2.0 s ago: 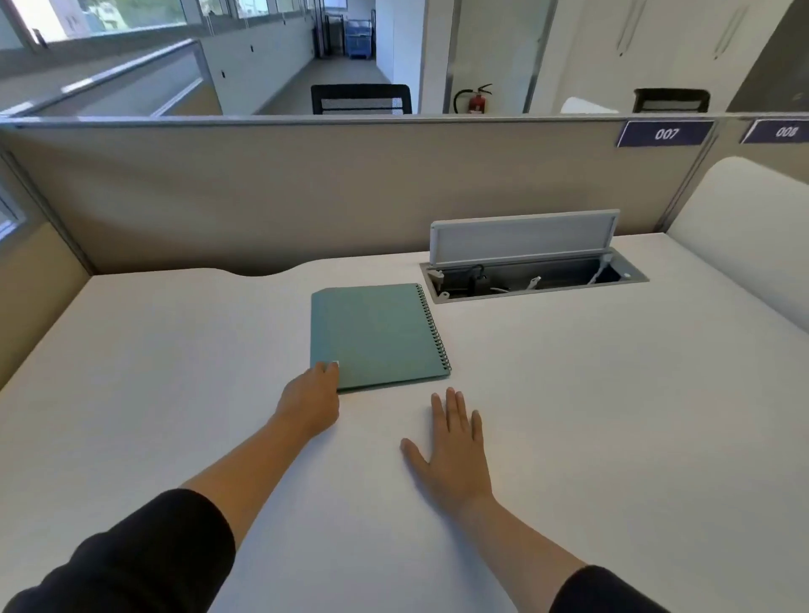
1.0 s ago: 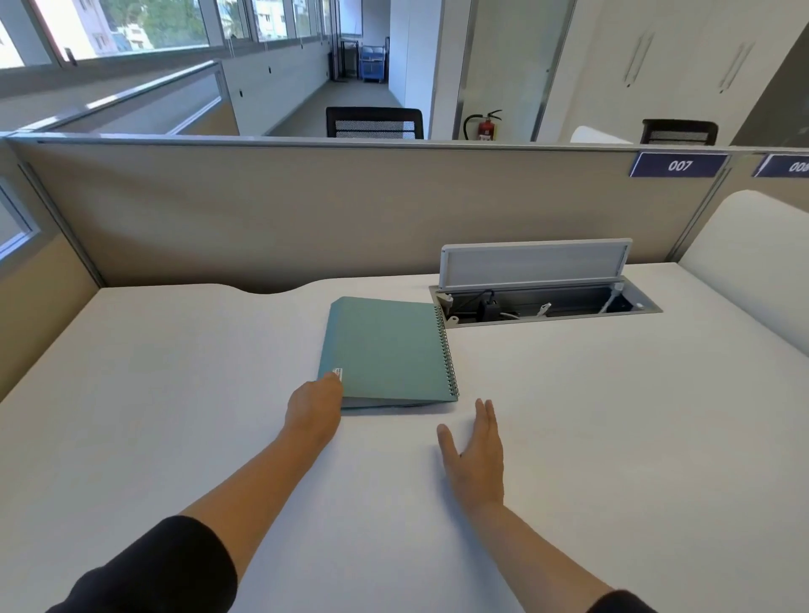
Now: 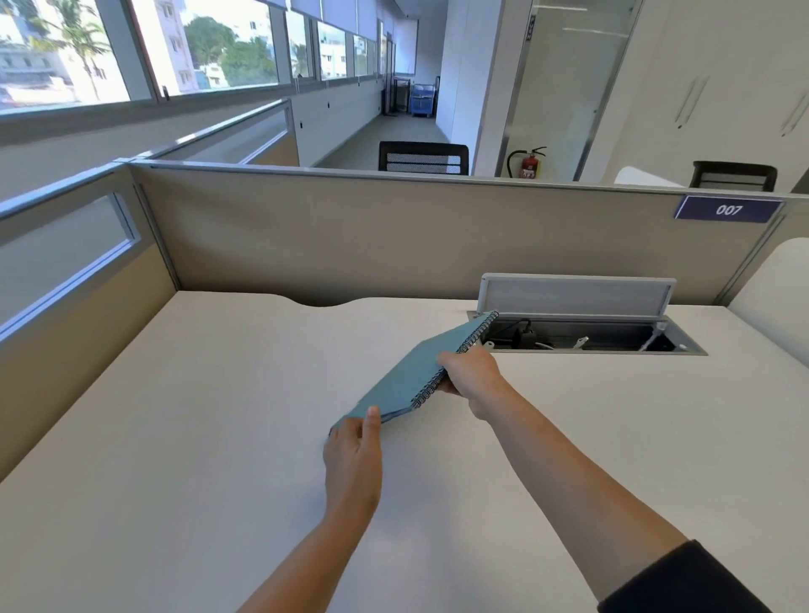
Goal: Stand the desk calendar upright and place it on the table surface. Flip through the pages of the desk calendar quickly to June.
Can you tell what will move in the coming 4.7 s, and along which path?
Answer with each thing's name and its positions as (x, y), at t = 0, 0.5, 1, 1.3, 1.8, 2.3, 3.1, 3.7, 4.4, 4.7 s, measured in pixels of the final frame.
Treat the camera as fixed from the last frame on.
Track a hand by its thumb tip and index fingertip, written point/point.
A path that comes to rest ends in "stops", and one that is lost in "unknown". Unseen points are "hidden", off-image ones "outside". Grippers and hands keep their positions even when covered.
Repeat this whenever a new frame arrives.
green spiral-bound desk calendar: (411, 378) (399, 385) (375, 418) (362, 428) (367, 452) (370, 557) (367, 560) (387, 473) (385, 442) (386, 440)
left hand: (368, 405)/(379, 431) (368, 424)/(342, 419) (301, 399)/(312, 398) (278, 407)/(289, 402) (286, 425)/(295, 417) (282, 504)/(297, 498) (285, 496)/(280, 493) (312, 417)/(311, 420) (290, 403)/(310, 418) (267, 430)/(270, 429)
right hand: (443, 360)/(437, 356) (417, 371)/(413, 369) (457, 362)/(479, 364) (462, 416)/(464, 409) (457, 443)/(455, 430) (474, 529)/(464, 540) (459, 515)/(457, 521) (476, 430)/(466, 441) (477, 416)/(444, 424) (513, 429)/(494, 441)

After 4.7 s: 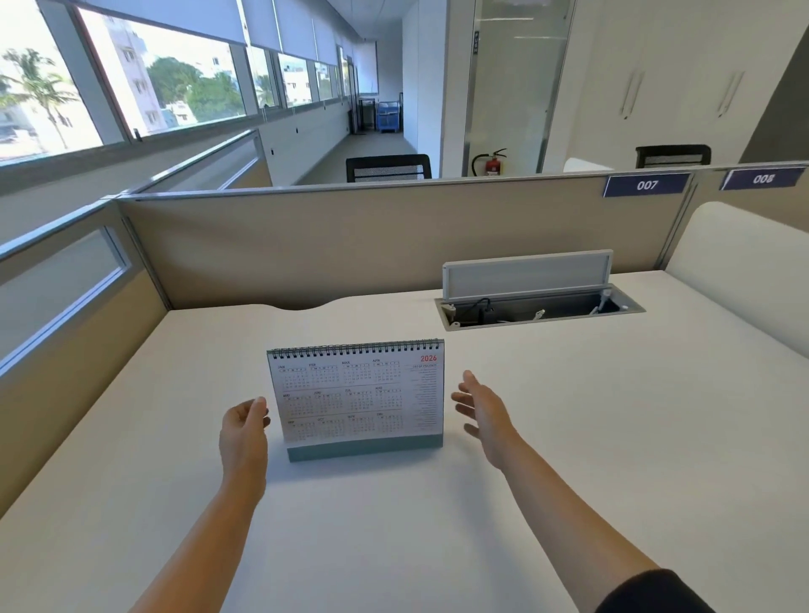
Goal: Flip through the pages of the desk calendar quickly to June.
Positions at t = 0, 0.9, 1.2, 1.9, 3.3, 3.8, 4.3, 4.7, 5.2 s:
left hand: (259, 398)/(262, 401) (283, 431)/(284, 414) (245, 417)/(280, 423) (264, 419)/(294, 420) (292, 436)/(292, 448) (291, 433)/(289, 447) (288, 412)/(273, 437) (292, 404)/(285, 425) (256, 385)/(292, 401)
right hand: (464, 377)/(453, 392) (444, 431)/(438, 426) (432, 411)/(427, 431) (441, 291)/(429, 297) (442, 423)/(437, 423) (441, 422)/(445, 404) (445, 400)/(446, 396) (461, 379)/(457, 351) (417, 289)/(424, 286)

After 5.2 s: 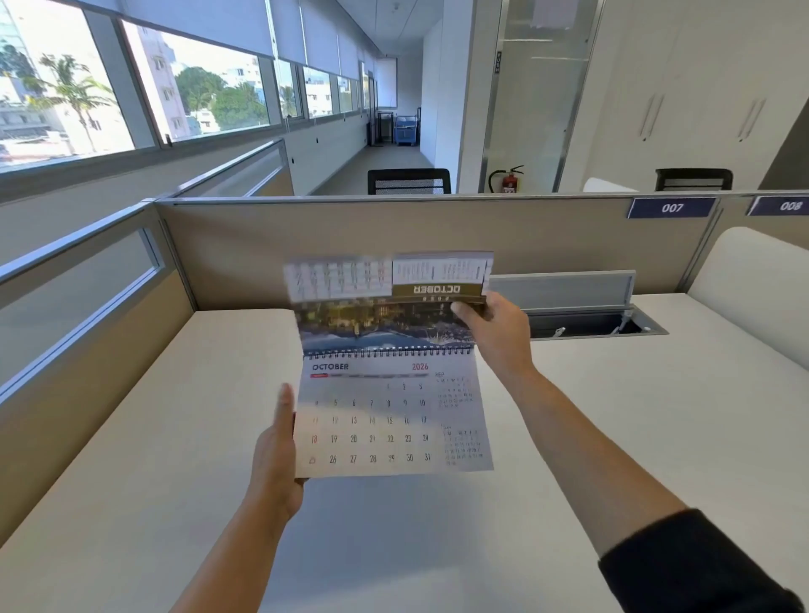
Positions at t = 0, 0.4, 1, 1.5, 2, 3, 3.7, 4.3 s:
left hand: (295, 388)/(328, 406) (317, 396)/(325, 391) (296, 366)/(305, 355) (313, 427)/(318, 404) (318, 435)/(310, 415) (303, 433)/(320, 439) (318, 418)/(320, 432) (316, 410)/(312, 426)
right hand: (453, 302)/(458, 299) (465, 320)/(479, 312) (467, 375)/(458, 365) (476, 412)/(465, 393) (458, 423)/(475, 422) (485, 314)/(453, 322) (477, 381)/(482, 387) (476, 418)/(481, 402)

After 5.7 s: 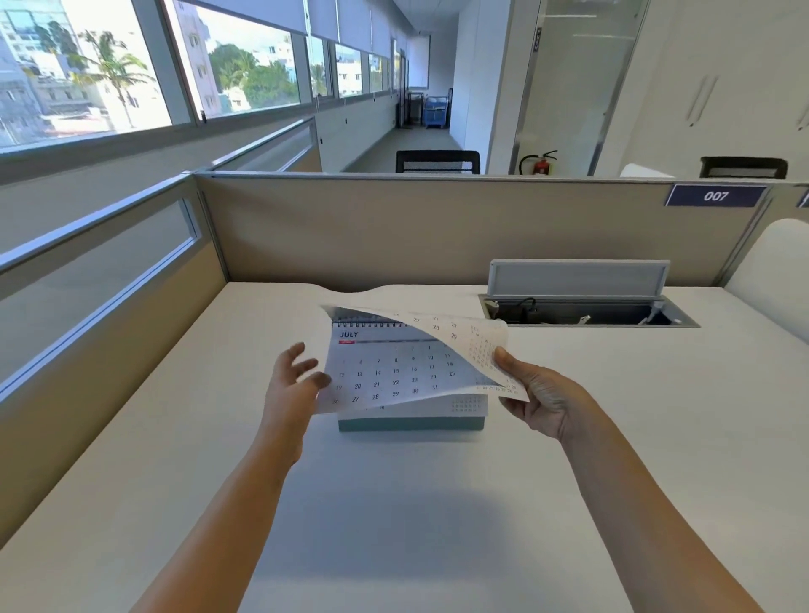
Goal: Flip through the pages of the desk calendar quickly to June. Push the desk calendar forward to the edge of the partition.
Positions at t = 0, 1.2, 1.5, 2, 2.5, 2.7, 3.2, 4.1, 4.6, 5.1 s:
left hand: (321, 374)/(308, 343) (339, 274)/(348, 277) (337, 282)/(323, 270) (322, 361)/(344, 389) (303, 256)/(371, 275) (308, 273)/(355, 284) (364, 357)/(341, 348) (399, 367)/(406, 354) (369, 340)/(384, 311) (337, 439)/(310, 411)
right hand: (491, 351)/(490, 366) (489, 379)/(489, 386) (488, 378)/(489, 386) (485, 382)/(484, 386) (536, 355)/(496, 373) (514, 374)/(495, 387) (483, 375)/(486, 360) (389, 472)/(376, 465) (463, 431)/(456, 433) (491, 449)/(498, 430)

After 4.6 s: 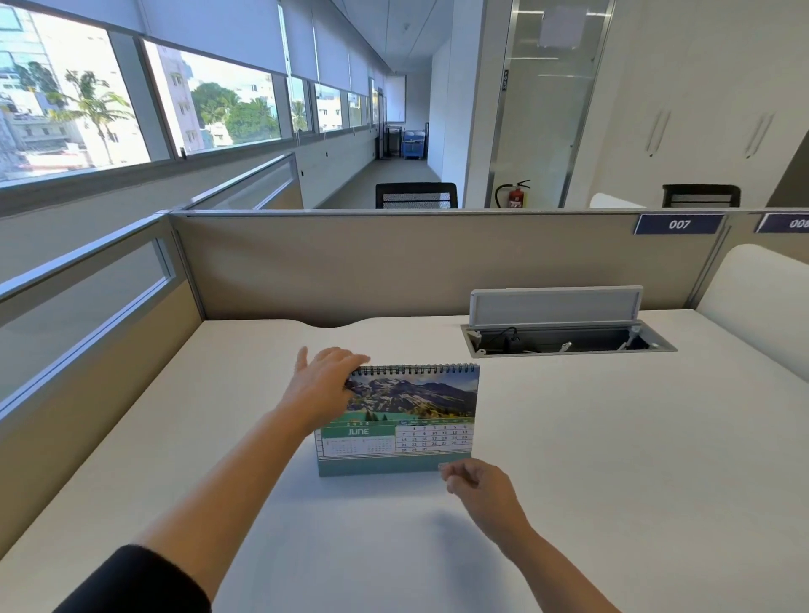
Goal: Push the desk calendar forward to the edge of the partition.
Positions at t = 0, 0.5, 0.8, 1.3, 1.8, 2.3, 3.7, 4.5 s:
green spiral-bound desk calendar: (397, 420) (393, 419) (394, 419) (401, 370) (389, 270) (383, 311) (378, 319) (378, 317)
left hand: (349, 384)/(363, 351) (316, 491)/(288, 461) (322, 482)/(320, 457) (323, 410)/(330, 400) (333, 306)/(330, 306) (328, 338)/(328, 340) (332, 314)/(333, 313) (340, 354)/(336, 339)
right hand: (450, 476)/(442, 480) (480, 493)/(486, 471) (472, 469)/(477, 451) (472, 406)/(465, 400) (445, 294)/(445, 296) (432, 331)/(435, 332) (421, 331)/(422, 306) (419, 364)/(419, 336)

